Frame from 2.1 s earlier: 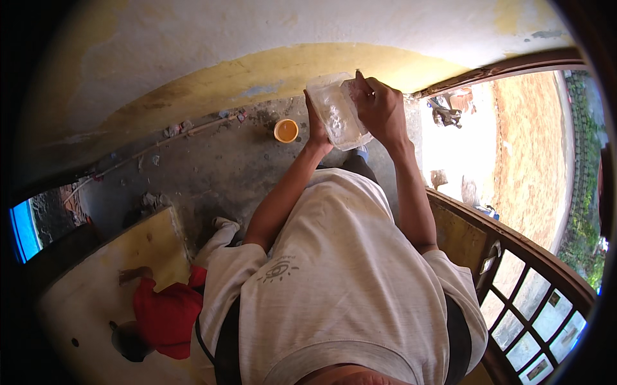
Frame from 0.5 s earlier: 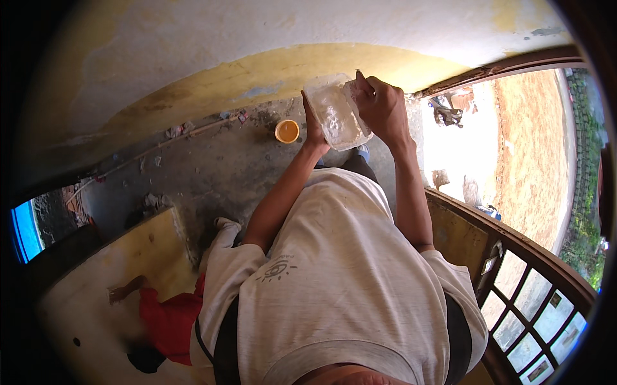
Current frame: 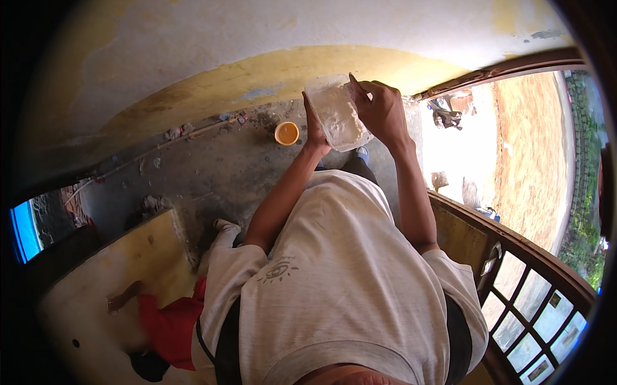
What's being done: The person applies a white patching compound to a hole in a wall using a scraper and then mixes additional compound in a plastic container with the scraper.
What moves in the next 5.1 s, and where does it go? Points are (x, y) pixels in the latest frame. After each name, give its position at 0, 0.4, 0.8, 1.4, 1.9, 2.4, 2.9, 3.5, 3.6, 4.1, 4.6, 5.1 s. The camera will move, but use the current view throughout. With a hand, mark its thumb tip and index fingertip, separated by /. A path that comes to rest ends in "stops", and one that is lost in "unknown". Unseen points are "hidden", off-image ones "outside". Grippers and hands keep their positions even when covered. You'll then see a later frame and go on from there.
clear plastic container of compound: (337, 113) (336, 112) (335, 111) (344, 117) (340, 118) (338, 118) (342, 102) (343, 105) (342, 105) (355, 112) (367, 104) (386, 97)
flat scraper blade: (355, 99) (355, 101) (341, 116) (370, 110) (358, 110) (353, 106) (335, 129) (336, 135) (341, 137) (371, 110) (404, 105) (428, 97)
left hand: (303, 94)/(339, 88) (304, 94)/(339, 87) (305, 93)/(344, 88) (309, 96)/(343, 89) (307, 96)/(342, 91) (305, 96)/(343, 91) (308, 92)/(338, 88) (311, 92)/(338, 90) (309, 91)/(339, 89) (327, 85)/(363, 88) (346, 83)/(376, 80) (361, 78)/(388, 72)
right hand: (353, 93)/(357, 96) (354, 93)/(365, 102) (346, 104)/(346, 99) (375, 89)/(378, 98) (360, 101)/(362, 100) (355, 105)/(350, 98) (337, 132)/(330, 117) (339, 144)/(333, 128) (345, 142)/(339, 126) (376, 111)/(371, 106) (411, 97)/(409, 86) (434, 83)/(432, 85)

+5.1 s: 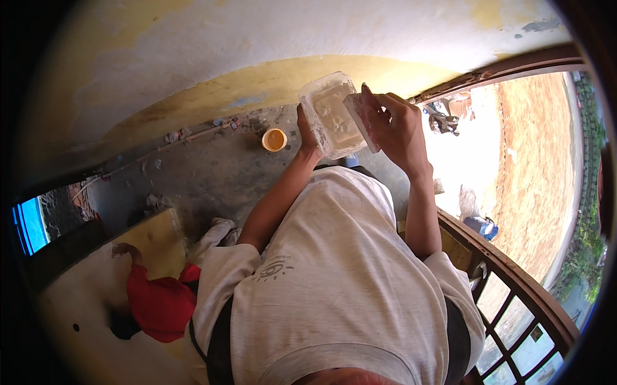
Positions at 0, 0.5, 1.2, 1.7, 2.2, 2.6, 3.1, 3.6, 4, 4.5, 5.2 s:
clear plastic container of compound: (335, 116) (367, 115) (383, 110) (375, 111) (372, 114) (373, 113) (375, 122) (379, 123) (379, 123) (373, 120) (373, 117)
flat scraper blade: (362, 119) (396, 110) (402, 100) (394, 106) (394, 108) (388, 110) (398, 107) (403, 108) (406, 109) (393, 115) (394, 106)
left hand: (306, 98)/(337, 88) (342, 87)/(380, 89) (362, 92)/(388, 83) (353, 99)/(377, 87) (351, 101)/(377, 91) (352, 99)/(376, 89) (353, 102)/(382, 91) (356, 103)/(382, 91) (359, 105)/(382, 95) (349, 103)/(377, 95) (352, 98)/(380, 94)
right hand: (368, 103)/(370, 104) (395, 91)/(395, 89) (410, 90)/(413, 86) (400, 101)/(402, 91) (400, 107)/(403, 96) (395, 108)/(398, 97) (409, 107)/(410, 96) (413, 109)/(415, 100) (414, 105)/(413, 96) (401, 121)/(403, 110) (400, 116)/(402, 107)

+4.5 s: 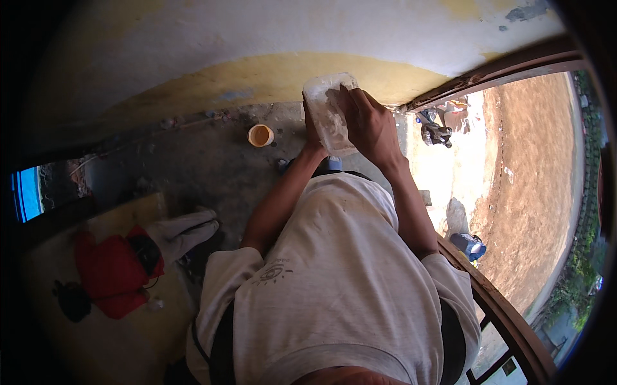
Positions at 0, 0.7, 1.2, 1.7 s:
right hand: (348, 111)/(349, 99) (346, 106)/(348, 96) (351, 97)/(354, 88) (350, 100)/(350, 90)

